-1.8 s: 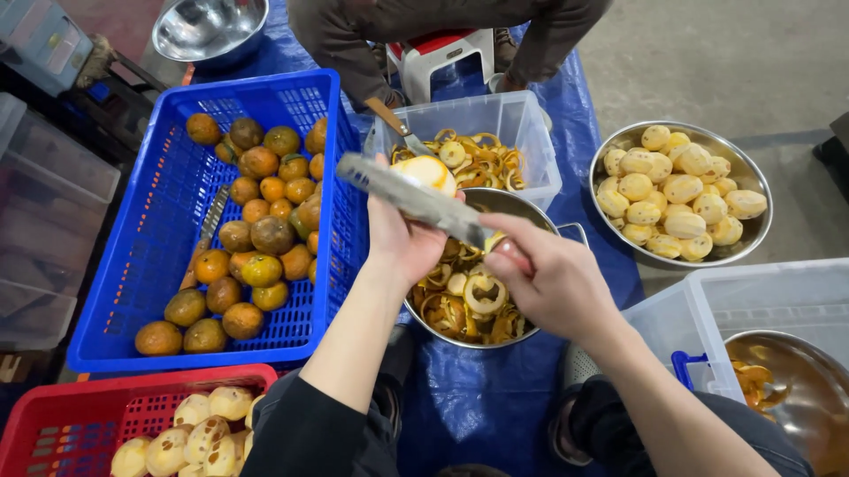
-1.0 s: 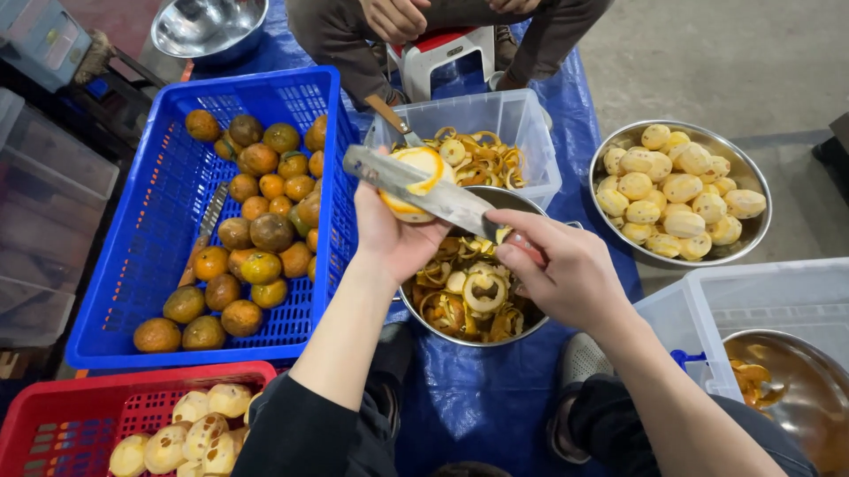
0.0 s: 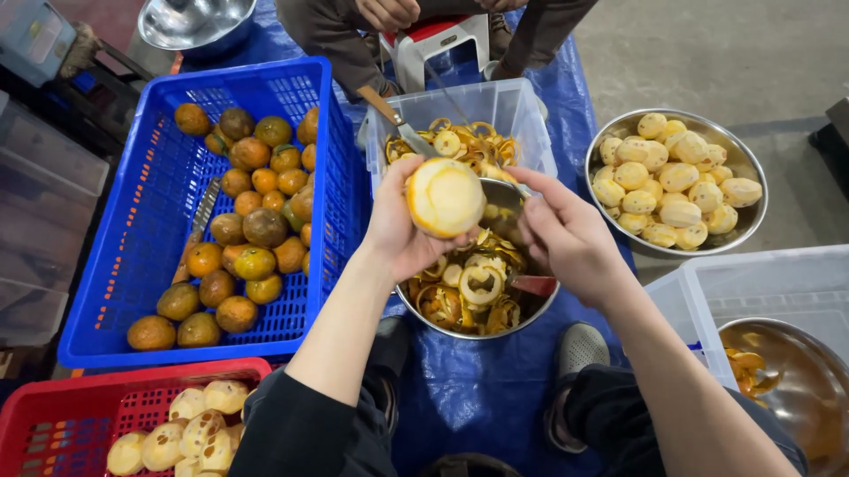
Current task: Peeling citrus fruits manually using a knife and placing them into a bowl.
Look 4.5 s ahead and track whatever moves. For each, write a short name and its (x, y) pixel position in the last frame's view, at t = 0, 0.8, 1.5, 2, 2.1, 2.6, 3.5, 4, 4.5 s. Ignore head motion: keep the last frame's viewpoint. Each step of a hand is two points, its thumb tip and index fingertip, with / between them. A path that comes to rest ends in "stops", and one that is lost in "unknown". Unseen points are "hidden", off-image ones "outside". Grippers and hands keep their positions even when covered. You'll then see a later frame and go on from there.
large knife with red handle: (491, 148) (435, 205) (423, 198) (439, 188) (439, 197) (439, 192) (454, 177) (502, 166) (454, 183)
pale, partly peeled citrus fruit: (444, 197) (410, 177) (444, 192) (442, 185) (437, 182) (442, 185) (440, 197) (422, 183) (426, 170)
left hand: (428, 158)/(465, 171) (377, 139)/(417, 158) (424, 150)/(453, 171) (423, 139)/(456, 161) (414, 138)/(446, 156) (416, 145)/(443, 149) (412, 146)/(444, 151) (400, 138)/(436, 159) (408, 146)/(425, 150)
right hand: (529, 204)/(505, 177) (485, 248)/(481, 214) (477, 236)/(469, 204) (498, 232)/(493, 201) (495, 235)/(491, 206) (499, 231)/(492, 203) (508, 225)/(497, 197) (532, 213)/(534, 185) (505, 235)/(503, 195)

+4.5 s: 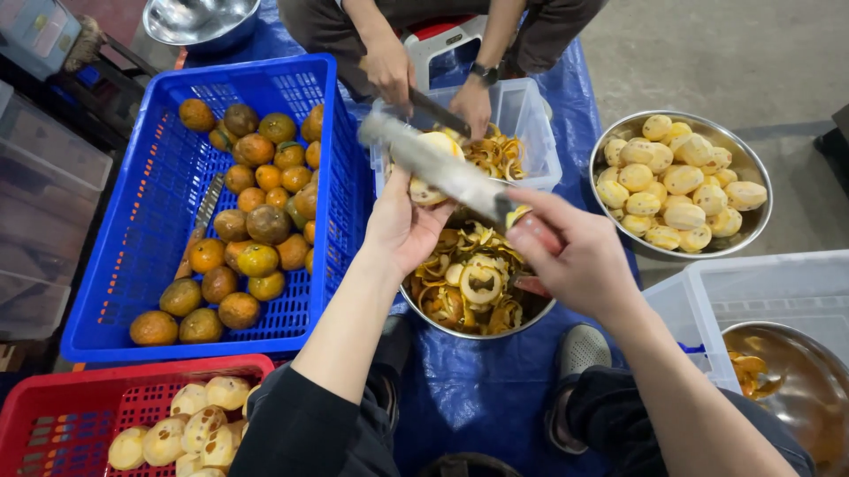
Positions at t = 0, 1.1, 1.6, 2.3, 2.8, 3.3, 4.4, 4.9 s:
large knife with red handle: (462, 182) (467, 162) (496, 130) (459, 156) (459, 163) (459, 158) (471, 150) (469, 167)
pale, partly peeled citrus fruit: (434, 168) (433, 143) (444, 148) (456, 162) (447, 154) (451, 161) (449, 168) (430, 139)
left hand: (416, 143)/(433, 148) (416, 128)/(436, 127) (424, 127)/(450, 134) (435, 142)/(457, 141) (427, 137)/(449, 137) (424, 136)/(458, 135) (432, 133)/(458, 132) (407, 116)/(444, 125)
right hand: (512, 234)/(511, 194) (511, 205)/(503, 175) (544, 186)/(528, 156) (511, 207)/(503, 177) (513, 210)/(507, 177) (515, 207)/(508, 177) (533, 205)/(522, 179) (528, 207)/(520, 181)

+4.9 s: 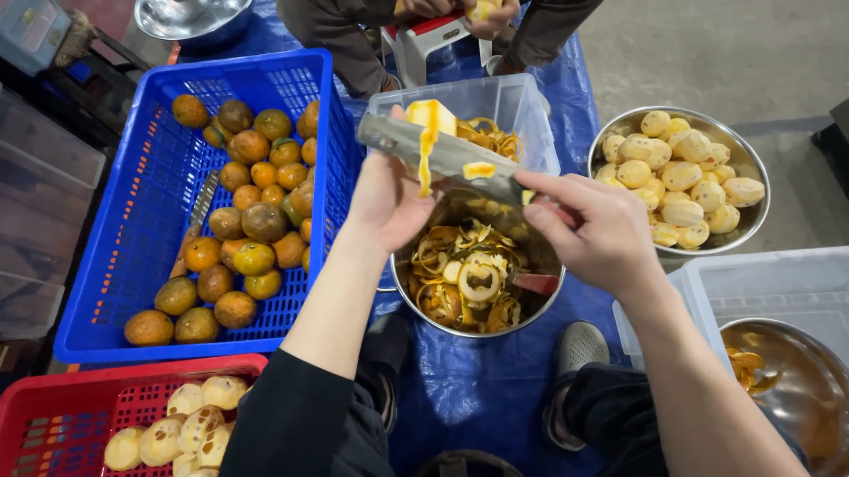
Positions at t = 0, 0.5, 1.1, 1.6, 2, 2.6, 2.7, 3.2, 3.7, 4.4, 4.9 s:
large knife with red handle: (467, 164) (471, 161) (462, 176) (464, 169) (464, 164) (508, 106) (500, 115) (454, 175) (459, 171) (457, 160) (538, 147)
pale, partly peeled citrus fruit: (427, 135) (433, 146) (436, 149) (427, 151) (444, 171) (448, 172) (438, 164) (436, 152) (443, 162) (476, 188) (458, 168)
left hand: (403, 113)/(441, 121) (394, 117)/(443, 118) (407, 116)/(443, 120) (406, 120)/(429, 117) (425, 135)/(453, 123) (439, 136)/(459, 138) (425, 129)/(446, 135) (412, 120)/(428, 132) (438, 131)/(445, 134) (472, 156)/(475, 142) (445, 130)/(472, 142)
right hand: (527, 204)/(519, 179) (537, 203)/(528, 175) (518, 213)/(510, 186) (520, 208)/(513, 184) (526, 209)/(514, 183) (553, 177)/(535, 134) (545, 186)/(522, 146) (501, 221)/(491, 182) (510, 214)/(501, 183) (513, 206)/(497, 164) (554, 180)/(541, 149)

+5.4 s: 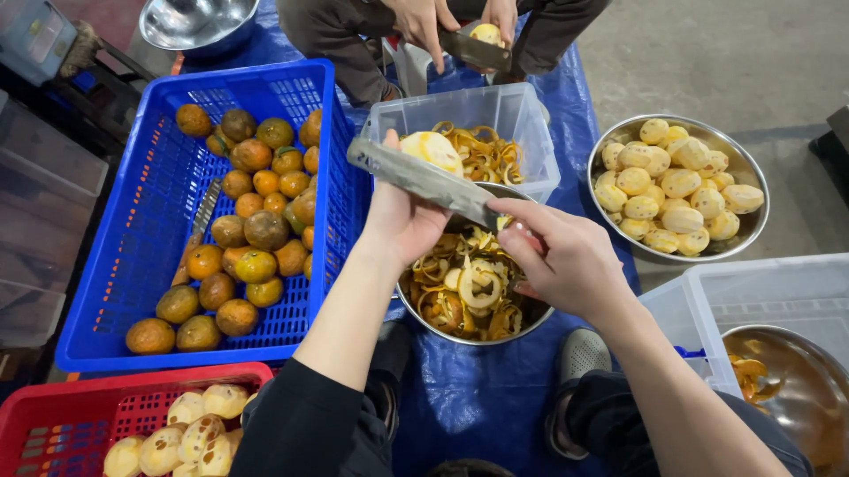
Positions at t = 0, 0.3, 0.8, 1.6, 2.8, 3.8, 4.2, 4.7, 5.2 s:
large knife with red handle: (448, 191) (444, 191) (454, 178) (447, 193) (444, 171) (447, 175) (452, 190) (448, 182) (460, 176)
pale, partly peeled citrus fruit: (428, 163) (436, 166) (444, 169) (426, 161) (452, 177) (459, 183) (424, 158) (430, 168) (438, 172)
left hand: (393, 129)/(439, 145) (407, 130)/(444, 145) (413, 134)/(451, 140) (381, 124)/(439, 141) (421, 146)/(455, 154) (416, 144)/(439, 148) (404, 132)/(430, 137) (406, 139)/(437, 141) (414, 139)/(444, 140)
right hand: (506, 237)/(496, 206) (501, 231)/(492, 201) (512, 222)/(500, 189) (501, 240)/(494, 207) (488, 225)/(481, 189) (499, 225)/(488, 191) (507, 234)/(498, 200) (507, 227)/(498, 193) (520, 224)/(505, 190)

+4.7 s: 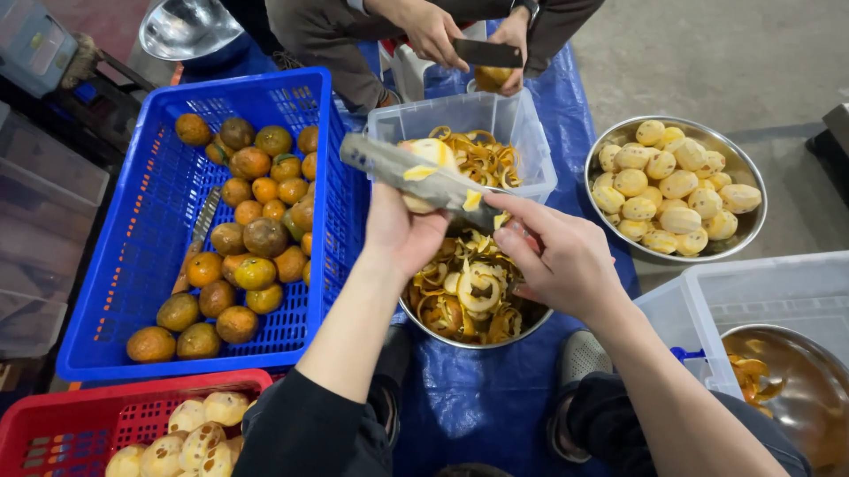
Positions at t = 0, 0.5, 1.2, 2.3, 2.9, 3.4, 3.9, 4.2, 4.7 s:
large knife with red handle: (443, 188) (454, 182) (450, 185) (521, 162) (432, 215) (432, 195) (441, 178) (457, 172) (504, 163)
pale, partly peeled citrus fruit: (426, 174) (433, 178) (423, 173) (430, 191) (415, 178) (449, 180) (444, 190) (457, 200) (463, 210)
left hand: (401, 146)/(432, 147) (409, 146)/(439, 146) (402, 138)/(434, 148) (404, 137)/(456, 167) (378, 138)/(434, 154) (417, 143)/(454, 156) (401, 147)/(449, 155) (431, 148)/(468, 160) (490, 218)/(462, 160)
right hand: (502, 231)/(492, 198) (515, 228)/(499, 194) (511, 226)/(495, 195) (539, 200)/(529, 165) (485, 259)/(474, 219) (483, 246)/(476, 202) (496, 237)/(485, 196) (506, 232)/(496, 177) (533, 194)/(522, 169)

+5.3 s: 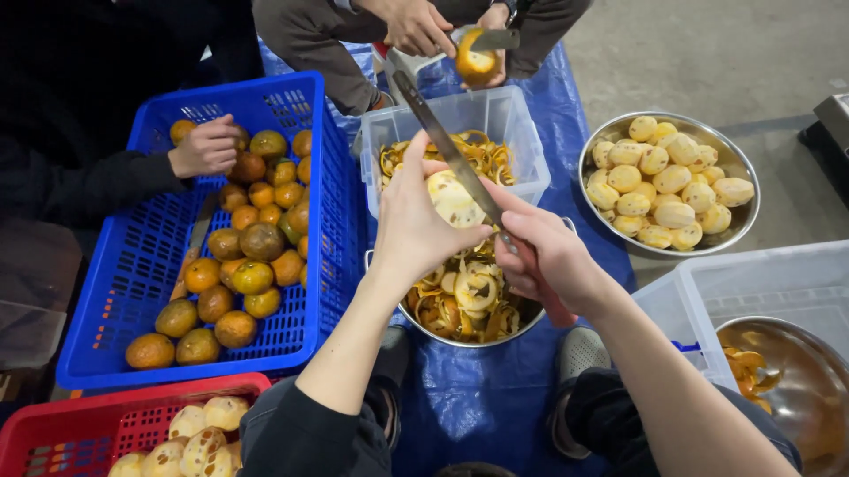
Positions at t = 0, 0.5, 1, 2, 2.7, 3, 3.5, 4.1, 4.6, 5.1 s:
large knife with red handle: (471, 183) (500, 162) (487, 178) (490, 174) (493, 143) (452, 170) (456, 186) (465, 169) (461, 153) (459, 144)
pale, partly peeled citrus fruit: (456, 200) (412, 193) (198, 466) (174, 422) stops
yellow-green unpeeled citrus fruit: (252, 277) (252, 277) (252, 277) (268, 269) (441, 160) (441, 162) (438, 161) (448, 173) (468, 190) (453, 192)
left hand: (487, 233)/(432, 131) (446, 233)/(385, 114) (175, 434)/(197, 440) (282, 289)/(245, 265) (400, 128)/(439, 141) (401, 128)/(445, 140) (398, 131)/(438, 143) (410, 134)/(456, 151) (453, 144)/(478, 167) (441, 141)/(456, 169)
right hand: (506, 218)/(477, 178) (524, 195)/(503, 176) (513, 207)/(511, 178) (507, 203)/(515, 172) (513, 201)/(505, 165) (498, 223)/(485, 186) (508, 227)/(494, 195) (505, 213)/(498, 170) (507, 202)/(486, 162) (514, 192)/(494, 155)

